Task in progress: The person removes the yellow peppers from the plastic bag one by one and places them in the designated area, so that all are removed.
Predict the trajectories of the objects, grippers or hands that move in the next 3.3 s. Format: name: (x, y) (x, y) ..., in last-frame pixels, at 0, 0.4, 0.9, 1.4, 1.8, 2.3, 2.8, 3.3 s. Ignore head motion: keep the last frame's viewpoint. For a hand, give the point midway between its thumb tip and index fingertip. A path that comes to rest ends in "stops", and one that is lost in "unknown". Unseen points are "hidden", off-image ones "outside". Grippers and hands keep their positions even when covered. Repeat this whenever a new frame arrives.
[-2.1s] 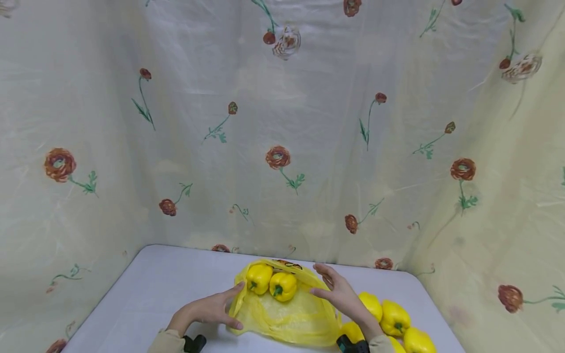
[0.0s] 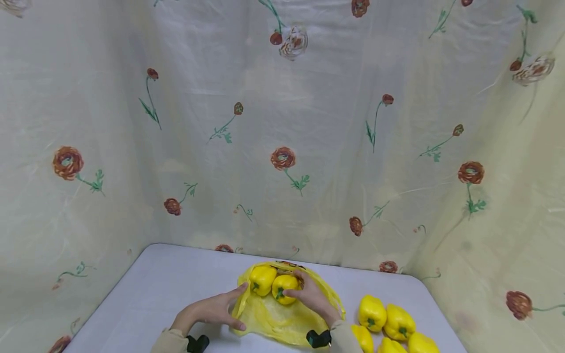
yellow bell pepper: (285, 289) (285, 290) (283, 293) (283, 296) (285, 297) (288, 298) (291, 304) (299, 313)
right hand: (293, 274) (292, 276) (292, 279) (292, 282) (293, 283) (296, 285) (298, 291) (304, 300)

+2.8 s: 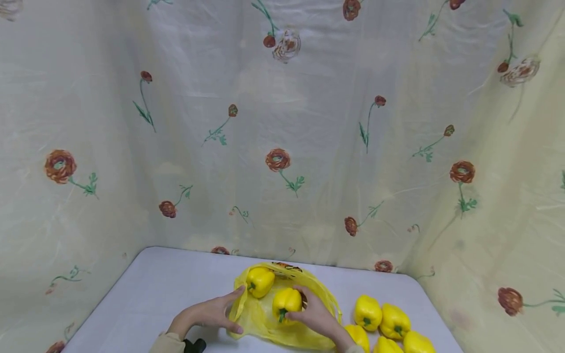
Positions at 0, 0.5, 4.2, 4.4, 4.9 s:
yellow bell pepper: (287, 305) (295, 313) hidden hidden hidden
right hand: (294, 292) (301, 300) (322, 329) (320, 324) (311, 298)

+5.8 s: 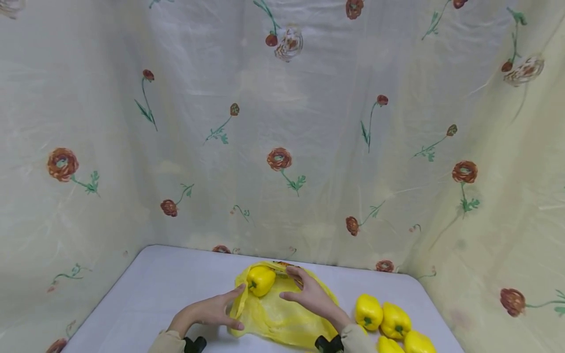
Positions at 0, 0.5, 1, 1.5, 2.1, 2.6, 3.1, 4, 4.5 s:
yellow bell pepper: (260, 280) (260, 280) (260, 281) (259, 281) (259, 283) (258, 286) (259, 289) (260, 293) (263, 296)
right hand: (289, 271) (280, 267) (273, 271) (271, 272) (269, 271) (267, 274) (266, 277) (270, 283) (271, 284)

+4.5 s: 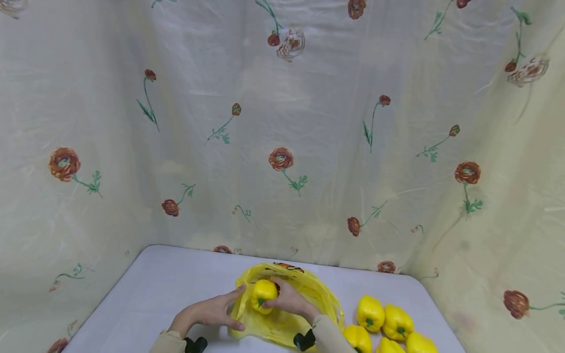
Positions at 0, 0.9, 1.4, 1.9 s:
yellow bell pepper: (264, 296) (273, 301) (292, 314) hidden
right hand: (272, 284) (281, 288) (298, 300) unknown

